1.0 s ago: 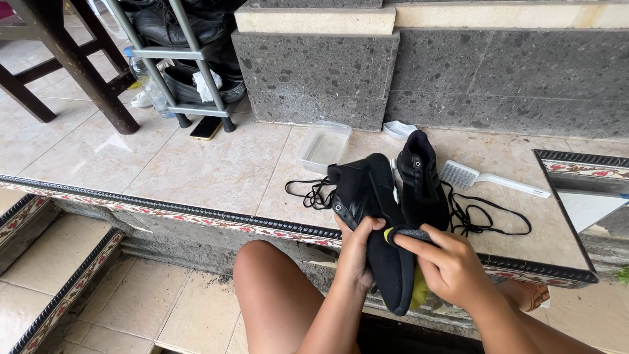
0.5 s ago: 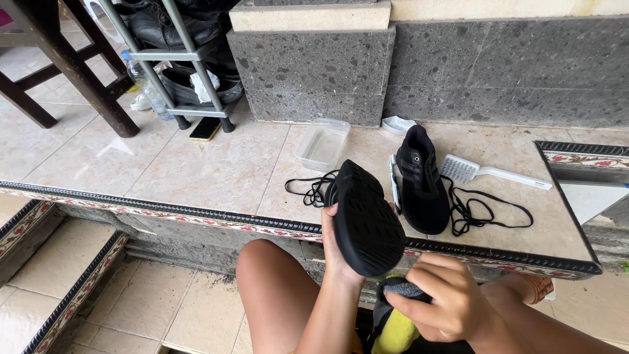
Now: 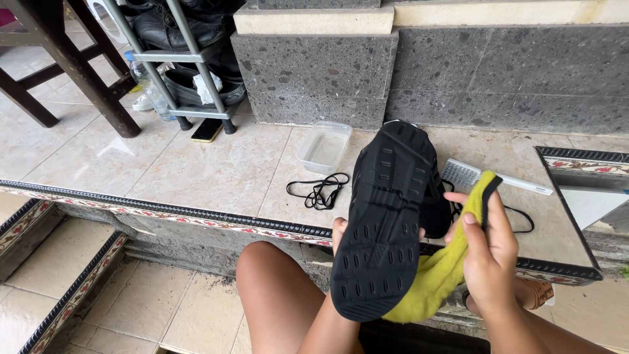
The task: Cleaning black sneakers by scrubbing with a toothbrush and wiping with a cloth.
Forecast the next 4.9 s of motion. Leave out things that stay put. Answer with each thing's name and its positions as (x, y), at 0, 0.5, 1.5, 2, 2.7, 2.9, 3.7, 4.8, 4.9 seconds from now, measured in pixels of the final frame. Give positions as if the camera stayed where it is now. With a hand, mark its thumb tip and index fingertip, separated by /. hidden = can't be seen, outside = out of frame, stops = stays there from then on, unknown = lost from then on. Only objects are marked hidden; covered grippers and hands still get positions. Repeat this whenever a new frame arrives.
black sneaker: (383, 218) (428, 210) (399, 204) (400, 205) (414, 214) (407, 215) (405, 207) (414, 224) (411, 228)
yellow and grey cloth: (447, 261) (476, 196) (429, 285) (430, 286) (447, 286) (435, 282) (428, 277) (456, 269) (447, 267)
left hand: (376, 223)/(393, 206) (384, 211)/(379, 181) (403, 243)/(361, 178) (399, 243)/(362, 178) (412, 248)/(375, 183) (413, 249)/(369, 188) (405, 248)/(362, 176) (386, 252)/(396, 199) (378, 250)/(405, 225)
right hand: (469, 219)/(475, 185) (445, 221)/(474, 175) (441, 234)/(418, 209) (438, 236)/(412, 212) (450, 230)/(423, 206) (444, 232)/(413, 212) (442, 231)/(417, 217) (455, 224)/(444, 206) (457, 222)/(450, 201)

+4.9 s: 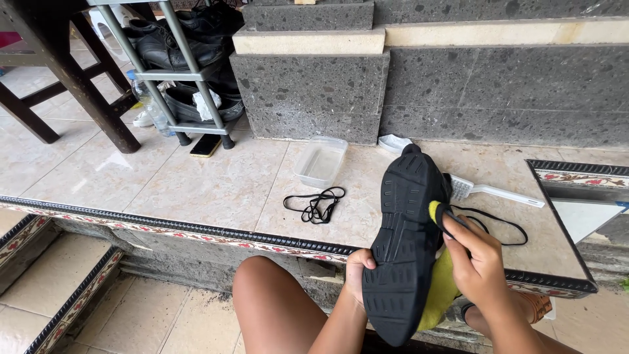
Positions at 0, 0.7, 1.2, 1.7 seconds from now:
black sneaker: (405, 241) (393, 232) (388, 228) (393, 229)
yellow and grey cloth: (440, 280) (416, 304) (420, 294) (419, 298)
left hand: (373, 264)/(399, 239) (358, 247)/(388, 251) (361, 238)/(395, 237) (366, 239)/(403, 240)
right hand: (448, 235)/(441, 214) (421, 256)/(407, 237) (423, 257)/(400, 243) (424, 259)/(406, 243)

